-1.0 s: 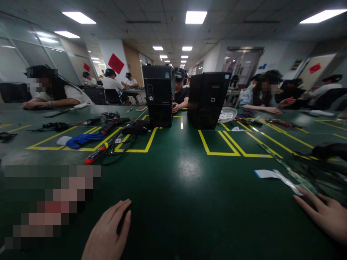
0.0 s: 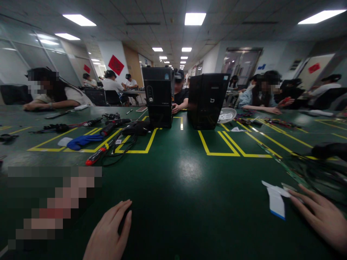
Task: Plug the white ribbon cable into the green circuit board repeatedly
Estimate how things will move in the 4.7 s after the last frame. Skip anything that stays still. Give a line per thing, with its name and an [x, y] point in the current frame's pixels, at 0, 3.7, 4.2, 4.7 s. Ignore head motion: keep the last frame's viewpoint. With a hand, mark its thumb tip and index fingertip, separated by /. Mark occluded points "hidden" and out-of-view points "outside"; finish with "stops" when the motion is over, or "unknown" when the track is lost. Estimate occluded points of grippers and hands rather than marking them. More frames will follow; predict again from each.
long green circuit board: [291, 172] hidden hidden [213, 177]

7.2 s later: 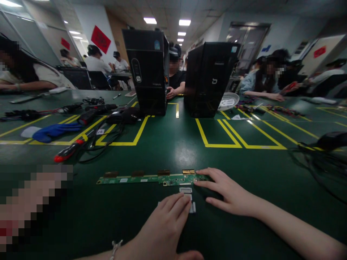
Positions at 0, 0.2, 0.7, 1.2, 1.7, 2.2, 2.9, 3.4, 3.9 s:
white ribbon cable with blue tip: [173, 210] [174, 208] [174, 208] [173, 209] [174, 209] [173, 209] [173, 213] [172, 216] [172, 218]
left hand: outside/[194, 204] outside/[193, 201] [206, 258]/[192, 200] [207, 256]/[191, 199] [204, 255]/[193, 200] [202, 251]/[192, 198] [197, 254]/[192, 198] [191, 249]/[194, 198] [189, 249]/[194, 197]

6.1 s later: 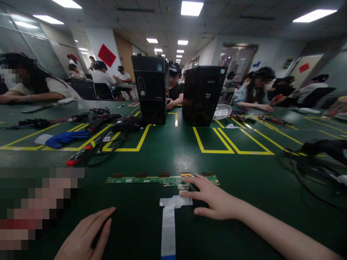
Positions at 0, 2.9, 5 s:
long green circuit board: [164, 180] [289, 177] [289, 177]
white ribbon cable with blue tip: [169, 214] [271, 189] [149, 222]
right hand: [194, 215]/[181, 195] [287, 205]/[282, 196] unknown

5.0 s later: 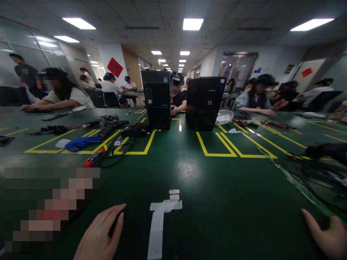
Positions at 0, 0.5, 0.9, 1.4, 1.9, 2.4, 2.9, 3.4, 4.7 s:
long green circuit board: [290, 178] [251, 180] [226, 181] [199, 182] [168, 183] [171, 182] [169, 179] stops
white ribbon cable with blue tip: [158, 218] [158, 218] [158, 218] [158, 218] [158, 218] [158, 218] [158, 217] [165, 217] [176, 211]
left hand: [122, 217]/[125, 207] [123, 216]/[124, 207] [123, 216]/[124, 207] [123, 216]/[124, 207] [123, 216]/[124, 207] [123, 215]/[125, 207] [149, 225]/[159, 210] [180, 230]/[191, 209] [190, 217]/[197, 206]

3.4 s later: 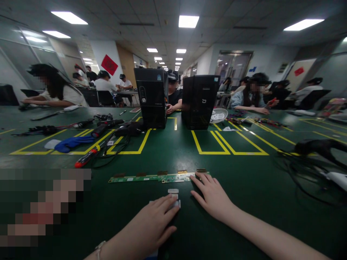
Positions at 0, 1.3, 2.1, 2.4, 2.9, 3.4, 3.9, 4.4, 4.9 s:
white ribbon cable with blue tip: [158, 215] [169, 209] [170, 206] stops
left hand: [172, 228]/[183, 207] [182, 215]/[189, 204] [184, 223]/[188, 199] [184, 223]/[187, 199] [189, 225]/[188, 197] [191, 229]/[188, 195] stops
right hand: [192, 191]/[190, 176] [197, 188]/[188, 183] [195, 192]/[188, 181] [195, 192]/[187, 181] [195, 192]/[187, 181] [195, 192]/[187, 181] [195, 200]/[186, 183] stops

